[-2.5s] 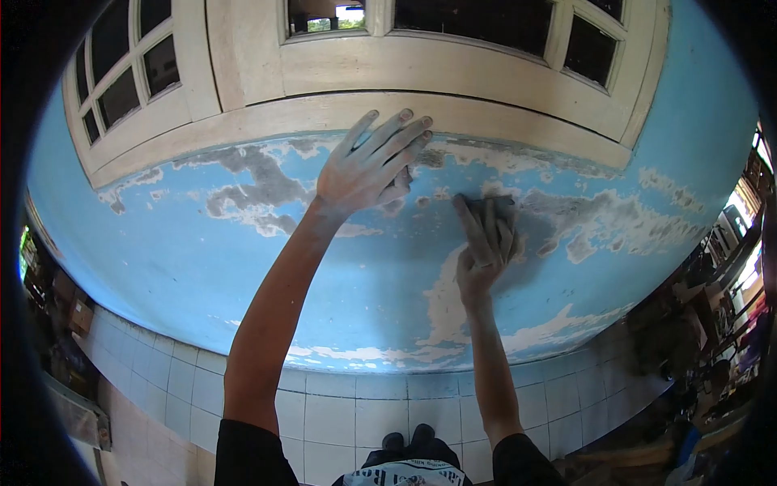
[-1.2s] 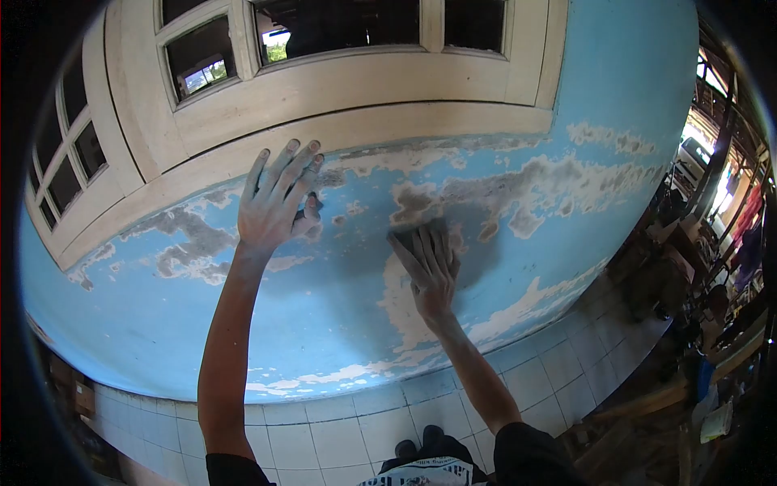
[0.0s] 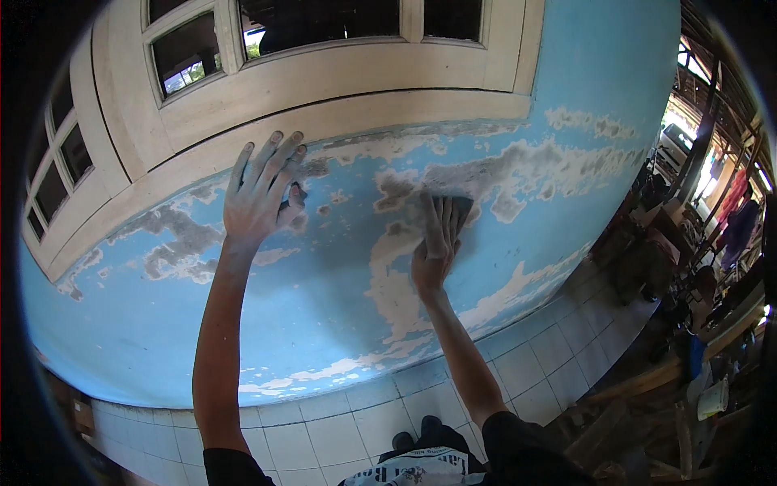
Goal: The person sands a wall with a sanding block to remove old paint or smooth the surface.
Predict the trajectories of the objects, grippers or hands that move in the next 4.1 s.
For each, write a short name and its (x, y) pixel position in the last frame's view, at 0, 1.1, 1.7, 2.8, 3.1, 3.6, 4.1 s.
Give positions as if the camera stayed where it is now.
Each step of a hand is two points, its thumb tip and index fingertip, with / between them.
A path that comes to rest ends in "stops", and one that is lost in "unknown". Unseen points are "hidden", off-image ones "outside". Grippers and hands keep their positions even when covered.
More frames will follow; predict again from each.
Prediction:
dark gray sanding pad: (447, 214) (488, 190) (469, 211) (412, 229) (392, 229) (400, 200) (493, 169)
dark sanding pad with blue backing: (287, 197) (392, 164) (392, 165) (333, 158) stops
left hand: (292, 181)/(301, 153) (396, 153)/(403, 121) (391, 149)/(402, 118) (340, 141)/(346, 103) stops
right hand: (429, 240)/(428, 202) (469, 220)/(472, 184) (461, 232)/(454, 206) (394, 241)/(402, 212) (384, 240)/(391, 213) (377, 224)/(374, 197) (463, 179)/(463, 154)

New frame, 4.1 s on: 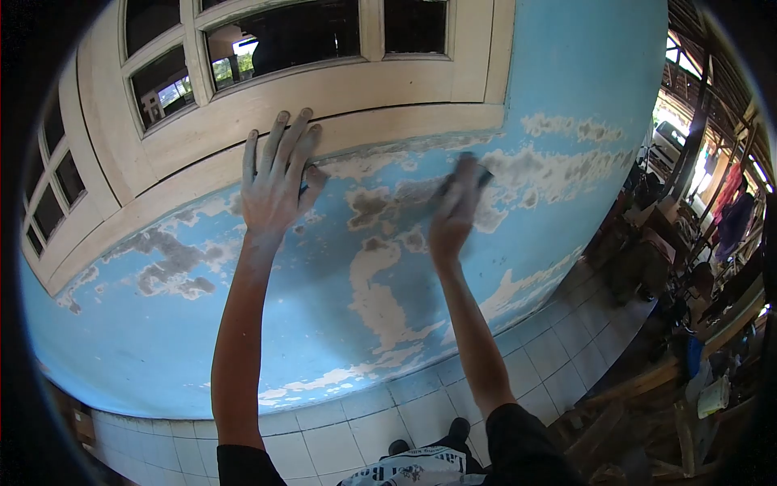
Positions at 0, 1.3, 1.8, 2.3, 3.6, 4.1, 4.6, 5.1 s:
dark gray sanding pad: (465, 182) (537, 150) (475, 165) (474, 157) (469, 172) (466, 178) (474, 177) (479, 182)
dark sanding pad with blue backing: (305, 180) (430, 160) (430, 158) (431, 162) (433, 165) (354, 173) (348, 174) (347, 174)
left hand: (307, 164)/(313, 127) (431, 145)/(443, 116) (432, 145)/(440, 117) (433, 146)/(438, 119) (451, 155)/(435, 121) (353, 158)/(339, 122) stops
right hand: (434, 194)/(434, 168) (512, 161)/(513, 143) (475, 188)/(471, 162) (461, 190)/(455, 163) (455, 192)/(448, 169) (445, 199)/(437, 177) (451, 195)/(442, 172) (458, 193)/(449, 172)

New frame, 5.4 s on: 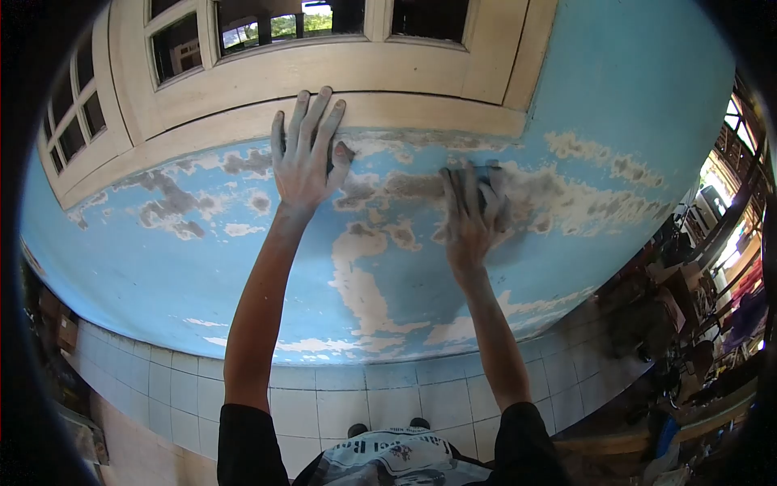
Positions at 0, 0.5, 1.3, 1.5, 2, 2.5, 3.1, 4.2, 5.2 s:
dark gray sanding pad: (474, 186) (476, 187) (444, 175) (437, 159) (419, 177) (416, 178) (399, 167) (381, 196) (464, 187)
dark sanding pad with blue backing: (331, 156) (333, 156) (331, 159) (331, 160) (333, 164) (331, 169) (333, 184) stops
left hand: (337, 140)/(339, 103) (339, 142)/(339, 104) (337, 142)/(339, 105) (336, 145)/(340, 107) (340, 150)/(341, 113) (335, 154)/(339, 118) (337, 170)/(339, 132) stops
right hand: (449, 203)/(445, 173) (453, 200)/(449, 172) (412, 190)/(411, 161) (405, 185)/(407, 153) (389, 191)/(382, 160) (391, 199)/(387, 170) (377, 193)/(371, 159) (354, 220)/(360, 185) (441, 200)/(447, 170)

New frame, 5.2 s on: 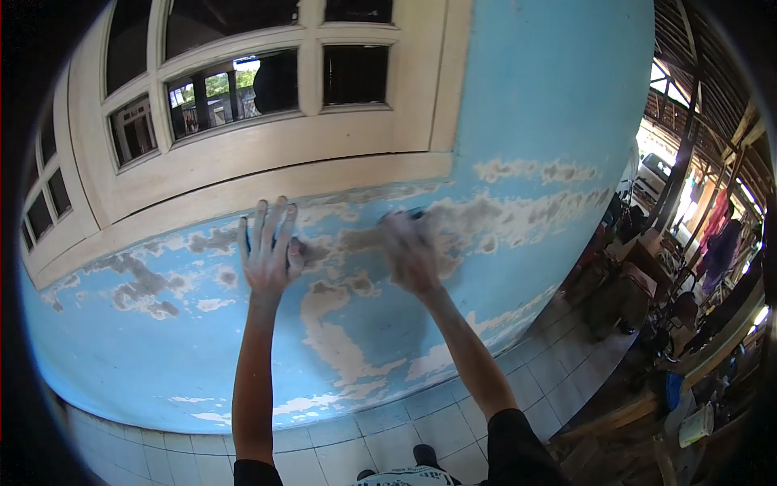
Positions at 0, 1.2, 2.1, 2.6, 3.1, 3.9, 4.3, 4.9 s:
dark gray sanding pad: (408, 230) (480, 200) (494, 161) (470, 182) (532, 194) (503, 197) (503, 193) (440, 201)
dark sanding pad with blue backing: (290, 252) (419, 223) stops
left hand: (291, 239)/(292, 207) (421, 213)/(417, 184) (423, 213)/(415, 182) unknown
right hand: (390, 246)/(389, 218) (450, 209)/(463, 181) (458, 178)/(475, 150) (451, 200)/(460, 171) (503, 196)/(512, 174) (510, 196)/(511, 179) (494, 205)/(503, 180) (425, 221)/(432, 189)

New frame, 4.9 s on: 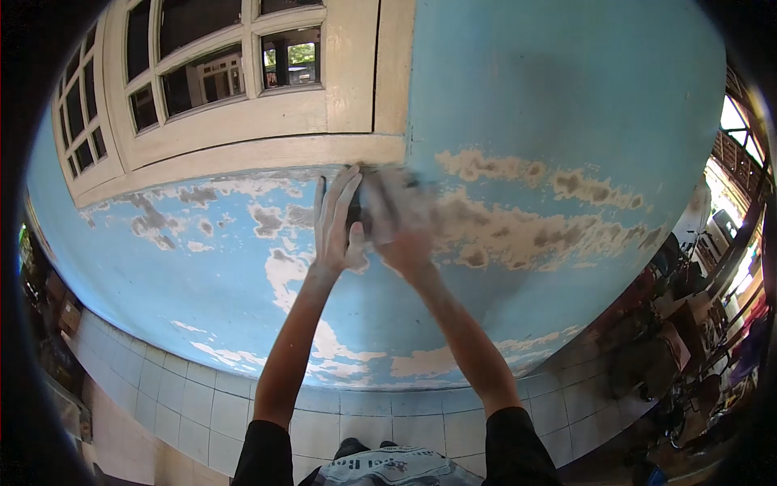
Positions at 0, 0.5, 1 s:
dark gray sanding pad: (395, 192) (363, 205) (501, 165)
dark sanding pad with blue backing: (352, 214) (330, 225) (357, 218)
left hand: (363, 220)/(358, 178) (354, 246)/(331, 212) (398, 230)/(355, 207)
right hand: (376, 211)/(383, 177) (348, 239)/(332, 207) (490, 195)/(475, 173)

